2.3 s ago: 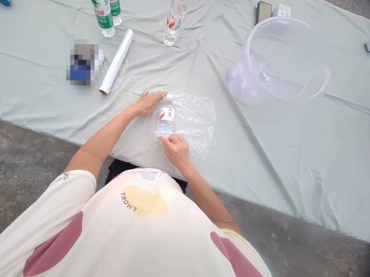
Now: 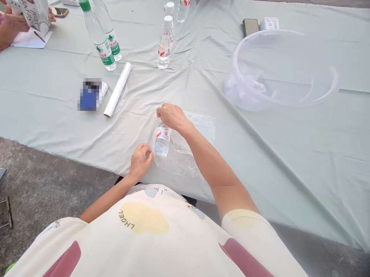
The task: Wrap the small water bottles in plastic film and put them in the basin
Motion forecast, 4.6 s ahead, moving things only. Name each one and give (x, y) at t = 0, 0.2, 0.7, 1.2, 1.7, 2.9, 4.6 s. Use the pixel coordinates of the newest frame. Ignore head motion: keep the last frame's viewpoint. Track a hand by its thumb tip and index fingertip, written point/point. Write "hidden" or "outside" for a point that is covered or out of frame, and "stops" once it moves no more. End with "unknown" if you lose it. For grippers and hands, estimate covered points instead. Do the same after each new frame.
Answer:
small water bottle with red and white label: (162, 138) (168, 138) (185, 133) (204, 137) (212, 145) (184, 156) (195, 9)
sheet of clear plastic film: (182, 144) (184, 144) (193, 138) (205, 136) (210, 146) (184, 157) (196, 7)
left hand: (150, 153)/(152, 155) (156, 153)/(160, 156) (198, 172)/(200, 165) (208, 184)/(213, 174) (191, 175)/(184, 179) (182, 138)/(187, 147) (174, 118)/(180, 118)
right hand: (165, 116)/(158, 119) (175, 117)/(167, 119) (187, 127)/(185, 124) (206, 125)/(208, 118) (225, 128)/(234, 124) (186, 153)/(181, 157) (264, 43)/(258, 55)

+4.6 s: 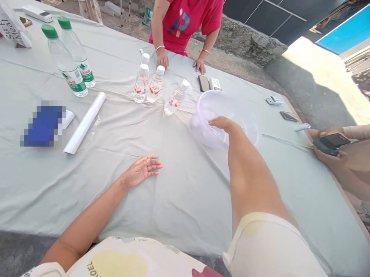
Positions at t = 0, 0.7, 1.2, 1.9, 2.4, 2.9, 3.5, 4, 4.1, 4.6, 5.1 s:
small water bottle with red and white label: (155, 85) (155, 85) (155, 85) (155, 85) (155, 85) (155, 85) (168, 111) (147, 176) (142, 192) (141, 188) (139, 185)
sheet of clear plastic film: (214, 129) (163, 179) (152, 197) (166, 206) (170, 211) (157, 185) (158, 185) (163, 187) (160, 190) (161, 186) (161, 191)
left hand: (151, 159)/(157, 158) (161, 174)/(164, 177) (123, 182)/(117, 180) (144, 206)/(149, 202) (148, 210)/(154, 208) (141, 194)/(148, 182) (142, 194)/(149, 173) (136, 195)/(146, 169) (131, 195)/(142, 171) (125, 204)/(124, 209) (124, 206)/(124, 210)
right hand: (217, 102)/(213, 108) (168, 182)/(165, 177) (185, 180)/(186, 175) (189, 191)/(182, 183) (151, 178)/(147, 173) (151, 121)/(150, 118) (167, 103)/(162, 107) unknown

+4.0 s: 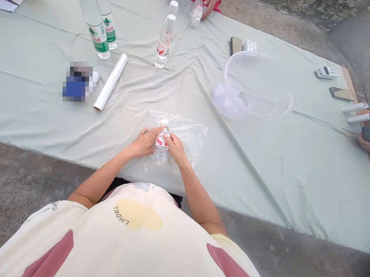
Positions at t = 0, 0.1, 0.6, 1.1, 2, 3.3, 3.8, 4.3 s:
small water bottle with red and white label: (165, 131) (160, 143) (159, 142) (157, 140) (176, 145) (197, 155) (197, 153) (210, 160)
sheet of clear plastic film: (178, 144) (176, 145) (176, 143) (177, 145) (186, 144) (198, 154) (203, 154) (214, 161)
left hand: (153, 149)/(164, 127) (149, 148)/(161, 128) (144, 155)/(143, 159) (144, 154)/(144, 158) (176, 176)/(178, 166) (184, 207)/(191, 208) (187, 163)/(190, 160) (196, 171)/(193, 166)

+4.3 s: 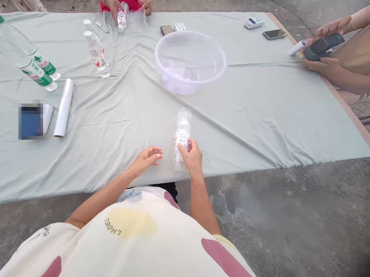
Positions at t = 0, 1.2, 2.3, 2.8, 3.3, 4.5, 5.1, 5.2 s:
small water bottle with red and white label: (182, 140) (131, 131) hidden (130, 56) stops
sheet of clear plastic film: (182, 139) (127, 131) hidden (129, 56) stops
sheet of clear plastic film: (176, 74) (176, 74) hidden hidden (178, 75) (130, 144) (146, 137) (151, 137)
left hand: (162, 155)/(163, 152) (109, 138)/(119, 132) (122, 120)/(128, 119) (122, 119)/(128, 118) (123, 119)/(127, 118) (113, 136)/(115, 123) (116, 142)/(116, 137) (118, 138)/(121, 132)
right hand: (179, 144)/(185, 138) (148, 120)/(145, 120) unknown

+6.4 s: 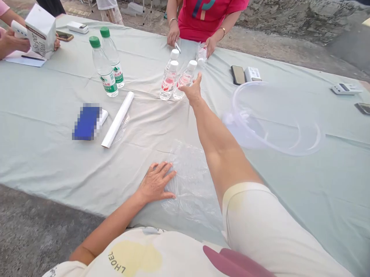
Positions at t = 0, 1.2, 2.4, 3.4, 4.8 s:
small water bottle with red and white label: (185, 80) (178, 177) (178, 181) (209, 188) (244, 213)
sheet of clear plastic film: (188, 181) (202, 188) (199, 192) (215, 184) (240, 215)
left hand: (174, 197)/(176, 173) (162, 197)/(156, 186) (167, 202)/(169, 205) (219, 234)/(228, 219) (236, 251)/(251, 250)
right hand: (179, 87)/(189, 72) (171, 170)/(182, 161) (180, 155)/(175, 158) (209, 184)/(208, 173) (234, 176)/(235, 176)

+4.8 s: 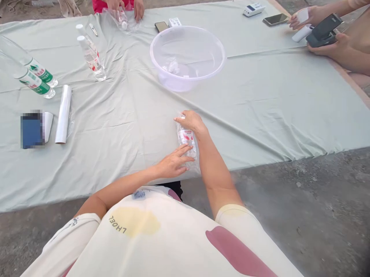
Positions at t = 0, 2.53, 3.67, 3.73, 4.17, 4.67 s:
small water bottle with red and white label: (186, 140) (126, 60) stops
sheet of clear plastic film: (172, 67) (172, 71) (129, 142) (132, 144) (136, 145) (137, 144)
sheet of clear plastic film: (187, 143) (125, 59) stops
left hand: (187, 166)/(195, 161) (118, 126)/(119, 122) (131, 139)/(133, 137) (128, 141)/(129, 141) (123, 142)/(120, 143) (106, 145)/(105, 146)
right hand: (175, 118)/(179, 119) (170, 55)/(173, 63) (134, 138)/(137, 141) (137, 136)/(140, 140) (143, 142)/(145, 145) (165, 138)/(167, 141)

